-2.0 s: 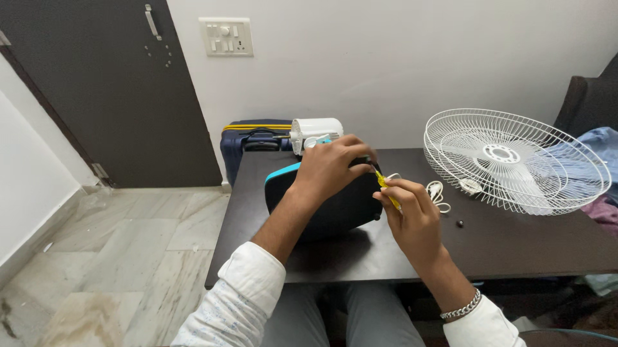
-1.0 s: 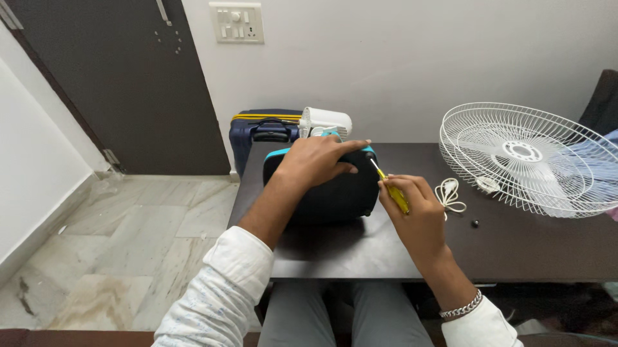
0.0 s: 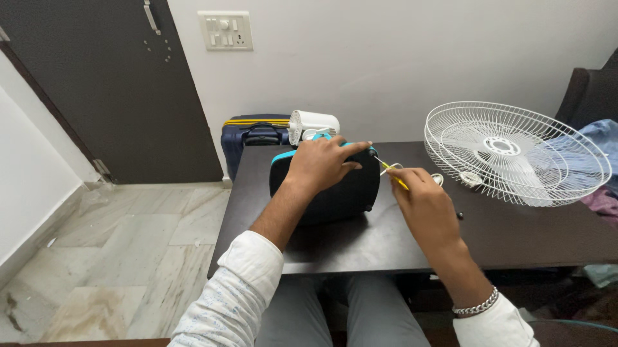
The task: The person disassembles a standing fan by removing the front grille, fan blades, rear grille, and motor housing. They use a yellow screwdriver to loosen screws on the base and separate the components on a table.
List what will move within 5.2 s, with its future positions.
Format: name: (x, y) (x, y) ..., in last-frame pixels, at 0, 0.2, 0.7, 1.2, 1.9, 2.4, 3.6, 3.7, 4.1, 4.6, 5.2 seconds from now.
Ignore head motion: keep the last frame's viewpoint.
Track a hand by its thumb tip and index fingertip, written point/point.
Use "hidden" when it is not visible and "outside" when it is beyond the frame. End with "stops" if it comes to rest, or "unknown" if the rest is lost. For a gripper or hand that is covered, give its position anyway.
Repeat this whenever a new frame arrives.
right hand: (391, 183)/(393, 172) (388, 177)/(396, 171) (381, 184)/(389, 177) (385, 182)/(392, 179) (383, 180)/(395, 175) (382, 181)/(393, 182) (383, 186)/(388, 174) (383, 186)/(391, 176) (386, 180)/(394, 170) (380, 185)/(388, 173) (383, 193)/(391, 176)

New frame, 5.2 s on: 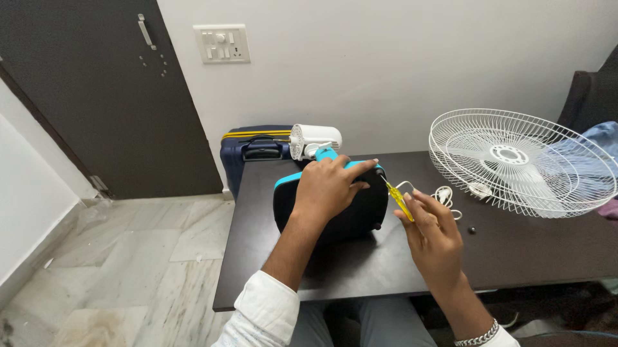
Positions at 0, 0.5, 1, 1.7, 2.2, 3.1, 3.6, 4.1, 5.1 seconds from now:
right hand: (397, 214)/(405, 197) (397, 216)/(404, 203) (391, 220)/(393, 211) (405, 211)/(408, 200) (396, 214)/(396, 208) (387, 215)/(393, 206) (393, 212)/(398, 198) (384, 207)/(384, 206) (390, 208)/(400, 208)

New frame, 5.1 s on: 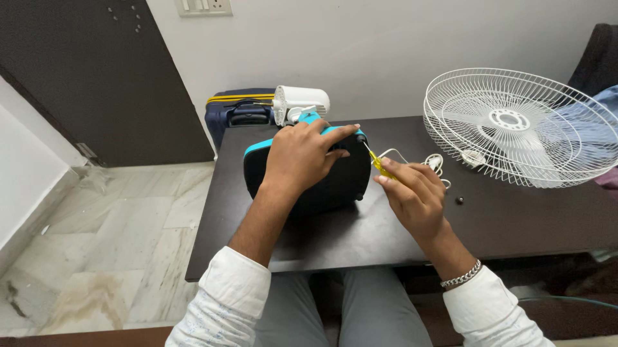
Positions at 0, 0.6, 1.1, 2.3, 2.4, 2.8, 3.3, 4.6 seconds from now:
right hand: (374, 179)/(384, 179) (378, 181)/(375, 184) (370, 187)/(369, 188) (375, 181)/(373, 181) (379, 180)/(377, 178) (369, 186)/(373, 185) (366, 187)/(368, 186) (359, 195)/(365, 191)

